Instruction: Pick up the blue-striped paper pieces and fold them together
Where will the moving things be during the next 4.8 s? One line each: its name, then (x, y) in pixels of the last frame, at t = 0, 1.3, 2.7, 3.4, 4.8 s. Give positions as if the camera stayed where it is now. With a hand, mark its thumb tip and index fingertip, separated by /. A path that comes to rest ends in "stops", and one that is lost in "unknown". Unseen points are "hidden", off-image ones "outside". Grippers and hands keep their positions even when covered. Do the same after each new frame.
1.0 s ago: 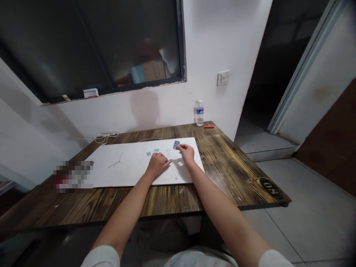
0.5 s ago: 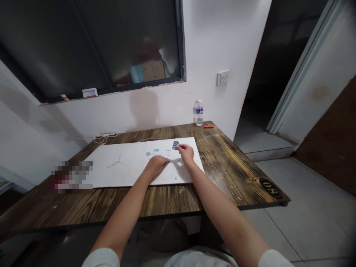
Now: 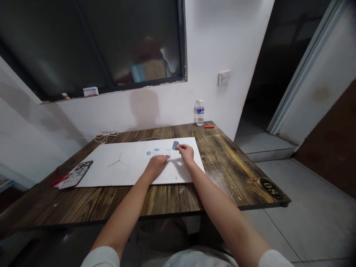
stack of blue-striped paper pieces: (175, 145) (169, 151) (175, 146) (175, 146) (173, 149)
blue-striped paper piece: hidden hidden hidden (167, 160) (163, 152)
left hand: (165, 161)/(170, 157) (166, 157)/(169, 154) (166, 161)/(168, 161) (166, 162)/(169, 161) (164, 154)/(161, 150)
right hand: (176, 146)/(176, 147) (168, 152)/(170, 153) (177, 147)/(176, 147) (176, 147)/(177, 147) (174, 149)/(174, 150)

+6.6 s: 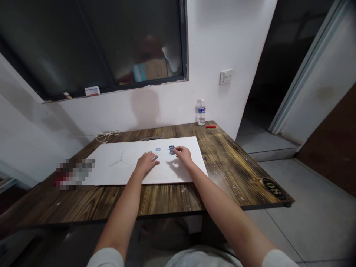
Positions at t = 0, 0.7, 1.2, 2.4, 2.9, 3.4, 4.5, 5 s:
blue-striped paper piece: hidden (155, 158) (160, 156) (164, 157) (164, 156) (166, 159) hidden hidden
left hand: (159, 162)/(158, 158) (158, 160)/(157, 159) (159, 156)/(159, 156) (165, 155)/(163, 154) (165, 154)/(161, 155) (166, 155)/(164, 156) (159, 155)/(161, 152) (161, 158)/(164, 159)

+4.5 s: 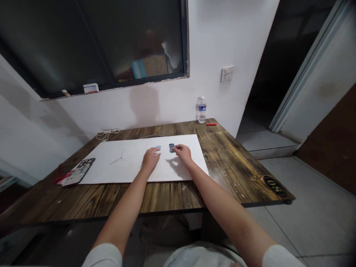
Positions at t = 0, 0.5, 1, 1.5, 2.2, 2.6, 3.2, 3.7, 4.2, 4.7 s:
left hand: (160, 153)/(161, 150) (162, 156)/(164, 157) (163, 155)/(164, 154) (162, 156)/(164, 155) (168, 151)/(164, 147) (168, 152)/(164, 148) (171, 159)/(173, 155) (168, 158)/(168, 156) (166, 158)/(167, 159) (166, 157)/(169, 155)

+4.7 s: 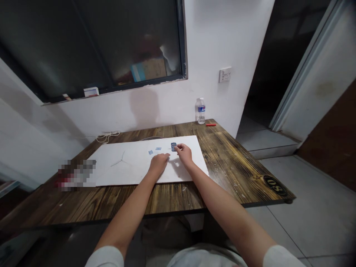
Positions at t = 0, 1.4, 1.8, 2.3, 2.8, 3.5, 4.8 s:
stack of blue-striped paper pieces: (174, 147) (173, 147) (173, 147) (171, 149) (168, 152) stops
left hand: (166, 159)/(169, 156) (165, 160)/(170, 156) (163, 157)/(167, 156) (166, 152)/(162, 147) (168, 154)/(164, 150) (158, 158)/(154, 157) (163, 155)/(159, 150)
right hand: (175, 147)/(175, 148) (174, 147)/(175, 148) (174, 147)/(175, 148) (173, 149)/(173, 150) (169, 152)/(170, 153) stops

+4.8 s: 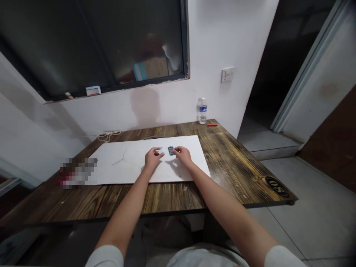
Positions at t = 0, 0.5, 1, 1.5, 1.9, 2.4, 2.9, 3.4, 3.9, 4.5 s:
blue-striped paper piece: (162, 152) (166, 151) (169, 150) hidden hidden hidden hidden hidden hidden hidden
blue-striped paper piece: (152, 151) (152, 151) (152, 151) hidden hidden hidden (153, 152) (155, 152) (168, 155) hidden
left hand: (164, 154)/(160, 149) (165, 151)/(166, 151) (168, 153)/(172, 152) (157, 150)/(158, 144) (154, 156)/(155, 153) (154, 155)/(155, 153) (150, 155)/(153, 150) (155, 151)/(153, 147) (167, 155)/(165, 149) (162, 151)/(160, 147)

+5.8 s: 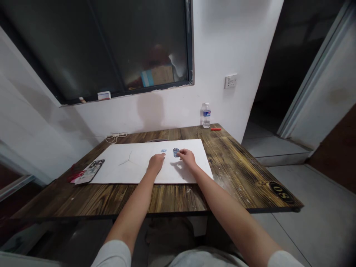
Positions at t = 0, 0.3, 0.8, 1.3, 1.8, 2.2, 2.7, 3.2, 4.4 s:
stack of blue-striped paper pieces: (176, 153) (176, 153) (176, 153) (176, 152) (174, 157) (173, 159) (185, 147) (186, 146) (179, 150)
blue-striped paper piece: hidden hidden hidden (163, 155) (171, 156) (171, 157) hidden hidden hidden
blue-striped paper piece: (164, 151) (164, 151) (164, 151) (164, 151) (164, 151) hidden hidden hidden (175, 149)
left hand: (163, 158)/(165, 157) (163, 159)/(165, 159) (163, 159)/(165, 159) (162, 157)/(165, 155) (173, 158)/(173, 157) (171, 156)/(171, 152) (172, 152)/(174, 150) (178, 147)/(175, 149) (176, 148)/(174, 147)
right hand: (177, 153)/(177, 154) (177, 153)/(177, 154) (177, 153)/(177, 154) (177, 153)/(177, 154) (175, 157)/(175, 157) (173, 159)/(173, 159) (185, 147)/(185, 147) (187, 146)/(186, 146) (180, 151)/(180, 152)

